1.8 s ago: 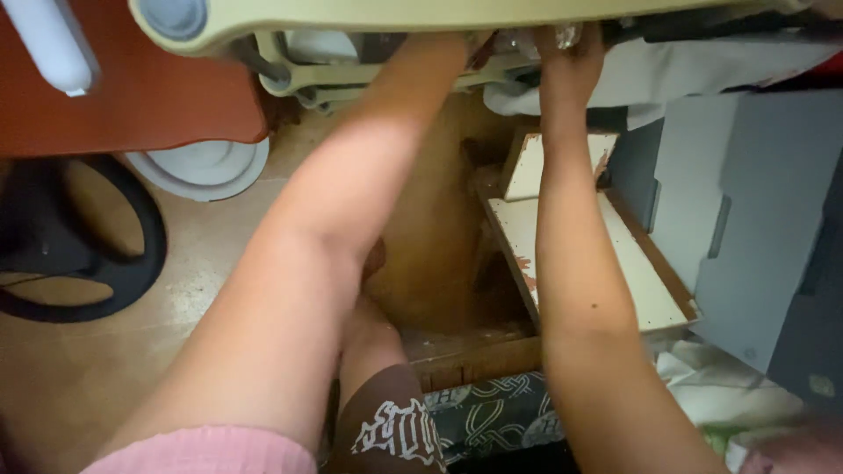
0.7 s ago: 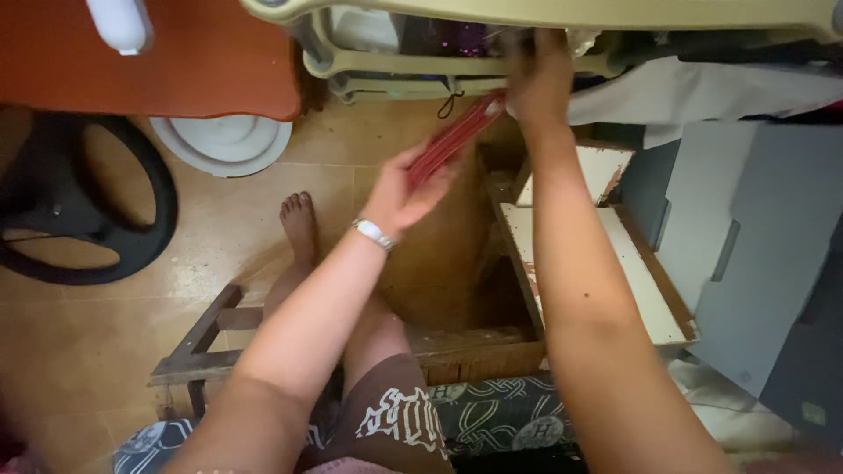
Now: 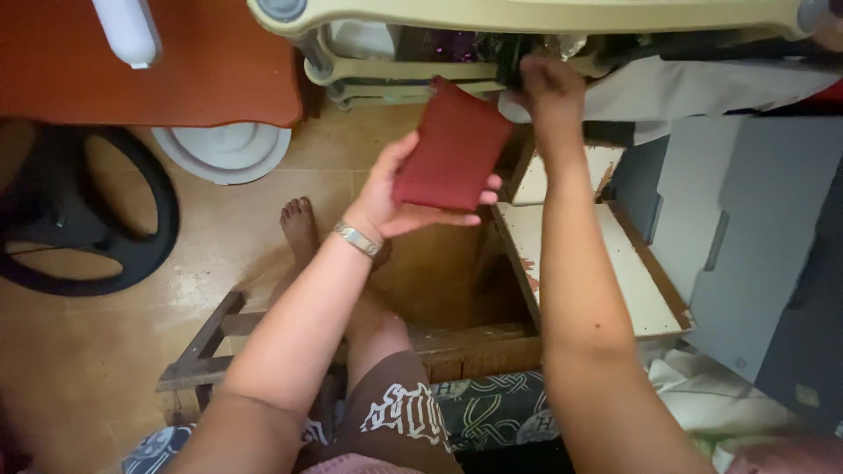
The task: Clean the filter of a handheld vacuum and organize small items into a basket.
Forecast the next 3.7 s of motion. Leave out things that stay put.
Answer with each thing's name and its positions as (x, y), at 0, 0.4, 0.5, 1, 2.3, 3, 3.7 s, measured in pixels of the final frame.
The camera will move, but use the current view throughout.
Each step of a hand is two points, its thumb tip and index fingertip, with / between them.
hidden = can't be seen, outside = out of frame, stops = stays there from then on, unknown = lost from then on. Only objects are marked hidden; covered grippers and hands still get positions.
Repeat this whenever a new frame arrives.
dark red wallet: (452, 147) (473, 119) (470, 106) (465, 76) hidden hidden hidden
small black pouch: (514, 59) (510, 40) (512, 40) (517, 51) hidden hidden hidden
white handheld vacuum: (128, 26) (128, 26) (128, 26) (128, 26) (128, 26) (128, 26) (102, 44)
left hand: (418, 134)/(483, 148) (462, 135)/(457, 104) (467, 122)/(464, 85) (459, 89)/(447, 46) (551, 50)/(549, 45) (298, 70)/(256, 60) (208, 160)/(165, 149)
right hand: (528, 66)/(530, 57) (511, 72)/(523, 63) (517, 70)/(526, 65) (516, 87)/(540, 33) (581, 50)/(577, 45) (467, 122)/(513, 93) (403, 159)/(401, 150)

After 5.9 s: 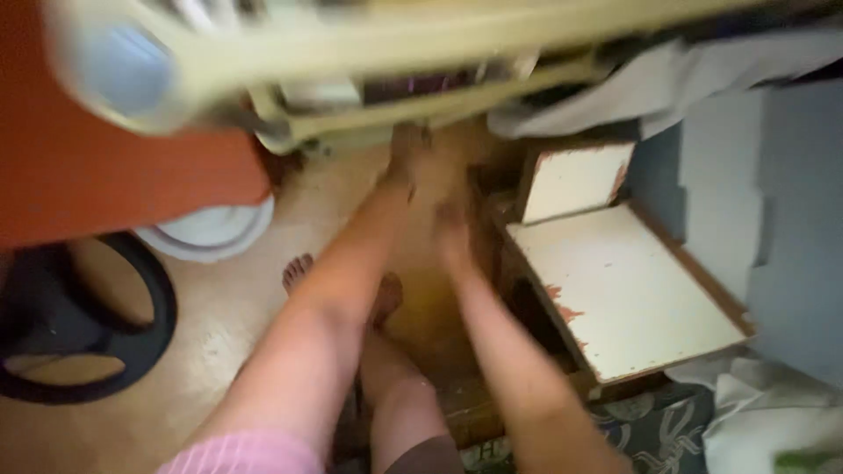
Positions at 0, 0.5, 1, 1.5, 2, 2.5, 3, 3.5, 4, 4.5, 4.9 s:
left hand: (416, 136)/(403, 129) (309, 418)/(311, 391) (113, 69)/(98, 67) outside outside outside outside unknown
right hand: (451, 208)/(452, 198) (461, 299)/(454, 274) outside outside outside outside (209, 32)/outside unknown

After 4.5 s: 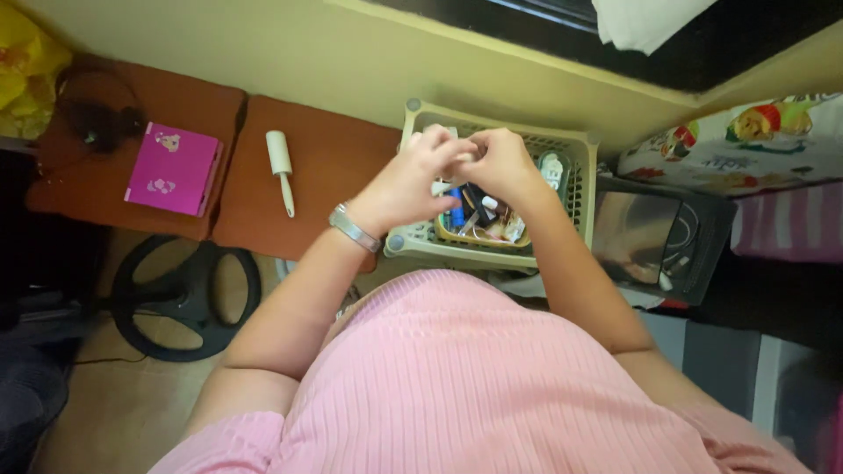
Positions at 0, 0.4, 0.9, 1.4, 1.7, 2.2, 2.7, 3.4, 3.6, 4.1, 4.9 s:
beige bandage roll: (462, 149) (449, 142) (438, 132) (451, 130) (475, 136) (513, 137) (531, 142) (511, 132) (518, 125) (523, 124) (468, 181)
left hand: (456, 188)/(465, 144) (441, 143)/(429, 120) (438, 134)/(422, 114) (459, 118)/(441, 101) (470, 117)/(452, 112) unknown
right hand: (451, 167)/(461, 151) (457, 139)/(449, 123) (456, 122)/(452, 127) (476, 122)/(472, 129) (487, 133)/(480, 123) (519, 140)/(524, 119) (551, 138)/(548, 123) (519, 146)/(526, 116) (528, 140)/(525, 132) (532, 132)/(517, 130) (523, 224)/(547, 197)

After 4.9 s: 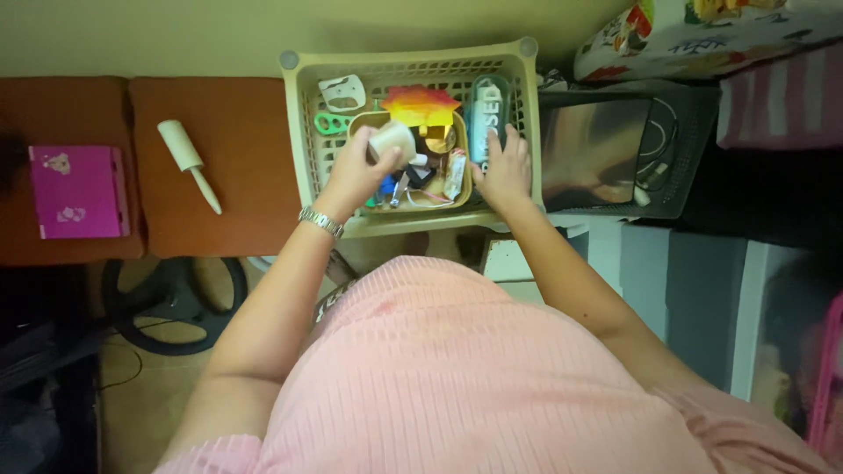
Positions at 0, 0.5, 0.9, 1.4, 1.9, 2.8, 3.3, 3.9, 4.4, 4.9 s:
beige bandage roll: (391, 142) (453, 70) (456, 83) (459, 95) stops
red and yellow fan-shaped item: (420, 107) (420, 107) (420, 107) (440, 94) (447, 81) (457, 64) stops
white plastic holder: (342, 92) (342, 92) (342, 92) (342, 92) (342, 92) (341, 90) (404, 78) (393, 86) stops
black makeup compact: (416, 172) (416, 172) (416, 172) (416, 172) (416, 172) (416, 172) (416, 172) (402, 162) (405, 167) (410, 162)
left hand: (399, 150)/(381, 139) (450, 85)/(446, 52) (473, 89)/(474, 82) (428, 139)/(431, 103) (466, 67)/(458, 70) (344, 110)/(351, 105) (394, 90)/(391, 79) (391, 155)/(397, 143) (395, 158)/(400, 151) (426, 146)/(399, 124)
right hand: (474, 167)/(493, 131) (498, 167)/(501, 133) (494, 168)/(505, 135) (488, 184)/(495, 139) (494, 159)/(495, 122) (461, 168)/(465, 136) (470, 163)/(466, 140) (419, 188)/(412, 140) (418, 186)/(421, 160) (424, 176)/(422, 165)

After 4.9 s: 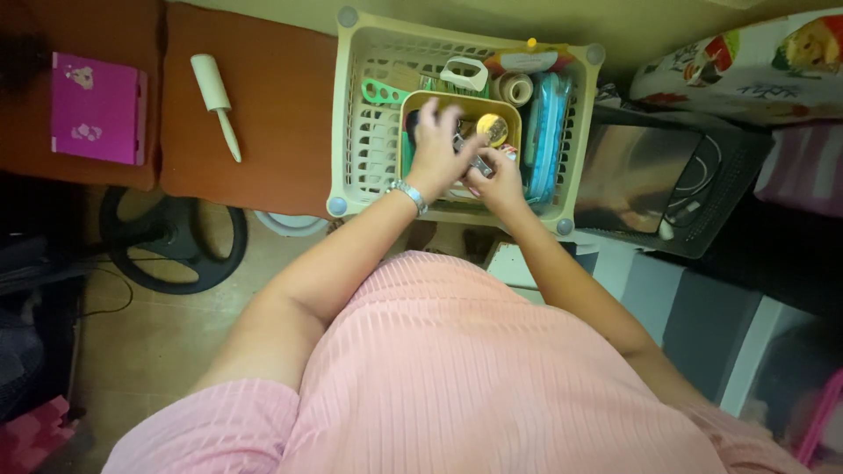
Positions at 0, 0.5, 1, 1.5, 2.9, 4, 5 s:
white lint roller: (216, 99) (216, 99) (216, 99) (216, 99) (216, 99) (223, 101) (351, 83)
black makeup compact: (465, 157) (470, 152) (480, 103) (464, 132) (451, 163) (400, 180) (419, 161)
left hand: (481, 140)/(456, 112) (444, 95)/(436, 120) (494, 111)/(444, 61) (437, 115)/(436, 88) (446, 169)/(447, 151) (223, 144)/(225, 140) (371, 141)/(349, 117)
right hand: (468, 170)/(469, 158) (501, 162)/(500, 146) (496, 147)/(504, 124) (480, 122)/(477, 122) (457, 174)/(470, 144) (234, 233)/(225, 208) (402, 199)/(412, 156)

